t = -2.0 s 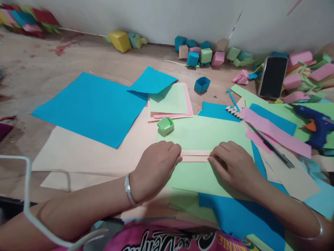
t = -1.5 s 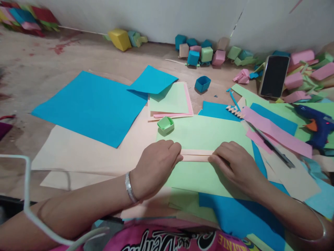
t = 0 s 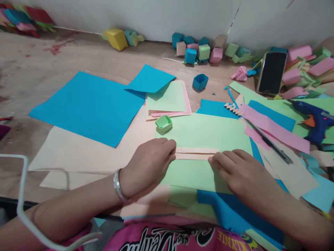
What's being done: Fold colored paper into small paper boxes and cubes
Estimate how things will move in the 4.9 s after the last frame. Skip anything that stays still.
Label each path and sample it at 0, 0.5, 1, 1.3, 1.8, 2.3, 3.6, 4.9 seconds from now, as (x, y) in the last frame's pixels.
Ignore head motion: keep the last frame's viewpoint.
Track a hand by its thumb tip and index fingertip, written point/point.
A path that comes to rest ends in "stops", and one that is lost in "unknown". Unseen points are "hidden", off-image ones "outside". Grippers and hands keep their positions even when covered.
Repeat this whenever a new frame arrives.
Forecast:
folded peach paper strip: (195, 153) (197, 154) (194, 153) (196, 153) (196, 152) (195, 149) (198, 159) (212, 122)
left hand: (174, 155)/(170, 158) (182, 166)/(194, 162) (150, 166)/(154, 177) (180, 166)/(180, 168) (185, 158)/(181, 159) (182, 150)/(181, 152) (190, 163)/(187, 163) (217, 117)/(209, 125)
right hand: (224, 167)/(212, 163) (233, 171)/(227, 179) (233, 171)/(228, 180) (231, 170)/(227, 179) (220, 161)/(221, 169) (211, 149)/(209, 151) (218, 157)/(215, 162) (216, 117)/(208, 138)

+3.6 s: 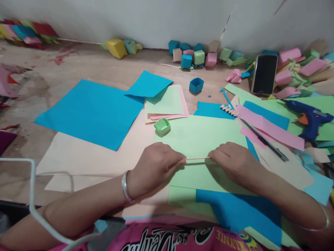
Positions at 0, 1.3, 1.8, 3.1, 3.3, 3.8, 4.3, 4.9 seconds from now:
folded peach paper strip: (196, 160) (205, 123) (185, 103) (191, 109) (186, 125) (203, 131) (199, 120) (199, 155)
left hand: (188, 163)/(185, 163) (210, 118)/(203, 126) (200, 117)/(193, 127) (199, 117)/(195, 129) (188, 100)/(188, 114) (205, 126)/(202, 131) (197, 106)/(194, 111) (199, 110)/(199, 123)
right hand: (215, 157)/(213, 162) (208, 119)/(203, 138) (207, 131)/(197, 131) (198, 141)/(196, 145) (192, 153)/(190, 159) (209, 147)/(203, 153) (200, 147)/(193, 154) (206, 197)/(204, 207)

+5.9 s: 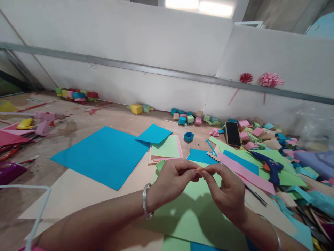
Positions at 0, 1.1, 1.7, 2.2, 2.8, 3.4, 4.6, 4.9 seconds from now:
folded peach paper strip: (200, 169) (202, 163) (203, 163) (203, 163) (203, 164) (200, 173) (197, 176) (196, 176)
left hand: (202, 172)/(206, 174) (194, 163)/(198, 164) (194, 164)/(196, 164) (195, 165)/(196, 167) (189, 165)/(197, 163) (196, 174)/(201, 177) (200, 176)/(199, 188) (198, 173)/(197, 185)
right hand: (204, 173)/(203, 173) (205, 170)/(205, 163) (210, 166)/(213, 168) (214, 167)/(214, 169) (213, 167)/(207, 163) (204, 172)/(204, 179) (203, 173)/(202, 175) (203, 175)/(199, 176)

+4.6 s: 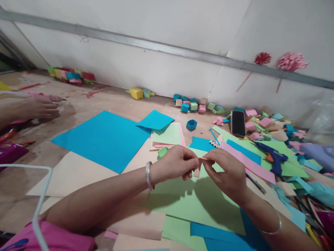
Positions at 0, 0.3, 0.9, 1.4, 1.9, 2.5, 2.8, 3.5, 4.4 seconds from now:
left hand: (202, 164)/(200, 175) (200, 161)/(199, 172) (197, 165)/(201, 172) (197, 165)/(204, 170) (195, 164)/(200, 174) (202, 165)/(203, 167) (202, 162)/(201, 167) (210, 177)/(197, 176) (201, 170)/(202, 174)
right hand: (205, 161)/(204, 163) (205, 163)/(201, 165) (207, 162)/(202, 160) (206, 162)/(205, 169) (206, 167)/(198, 164) (206, 169)/(198, 161) (204, 163)/(202, 164) (207, 158)/(209, 165) (204, 170)/(209, 173)

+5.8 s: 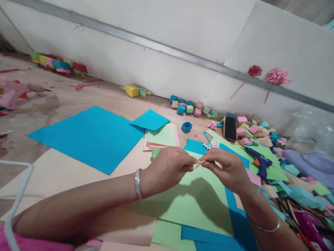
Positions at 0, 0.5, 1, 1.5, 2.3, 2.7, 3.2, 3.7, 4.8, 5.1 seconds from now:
folded peach paper strip: (199, 163) (194, 157) (194, 160) (197, 161) (198, 161) (195, 156) (193, 156) (197, 158) (193, 156) (194, 154)
left hand: (193, 167)/(196, 170) (185, 159)/(190, 161) (191, 162)/(192, 169) (196, 161)/(195, 164) (196, 162)/(200, 165) (196, 158)/(198, 159) (190, 160)/(198, 160) (196, 150)/(197, 152) (197, 154)/(197, 146) (197, 157)/(197, 147)
right hand: (204, 163)/(199, 164) (204, 162)/(199, 160) (202, 161)/(198, 158) (202, 163)/(201, 165) (201, 161)/(201, 166) (199, 162)/(194, 156) (196, 162)/(189, 154) (205, 155)/(197, 153) (200, 158)/(195, 155) (201, 159)/(195, 155)

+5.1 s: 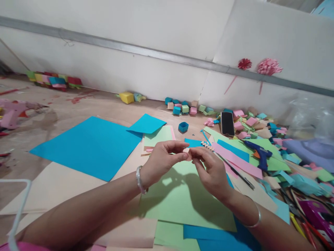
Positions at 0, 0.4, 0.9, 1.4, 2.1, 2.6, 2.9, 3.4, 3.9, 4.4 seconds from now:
left hand: (191, 156)/(191, 146) (192, 158)/(191, 147) (193, 160)/(190, 151) (193, 159)/(190, 151) (194, 165)/(193, 155) (190, 165)/(187, 155) (189, 157)/(183, 152) (190, 153)/(186, 147) (191, 152)/(189, 153) (192, 154)/(190, 156)
right hand: (196, 158)/(189, 154) (196, 164)/(186, 159) (196, 163)/(188, 165) (193, 163)/(191, 165) (195, 164)/(196, 162) (194, 166)/(195, 166) (198, 154)/(197, 154) (199, 153)/(199, 149) (196, 166)/(188, 165) (195, 159)/(195, 161)

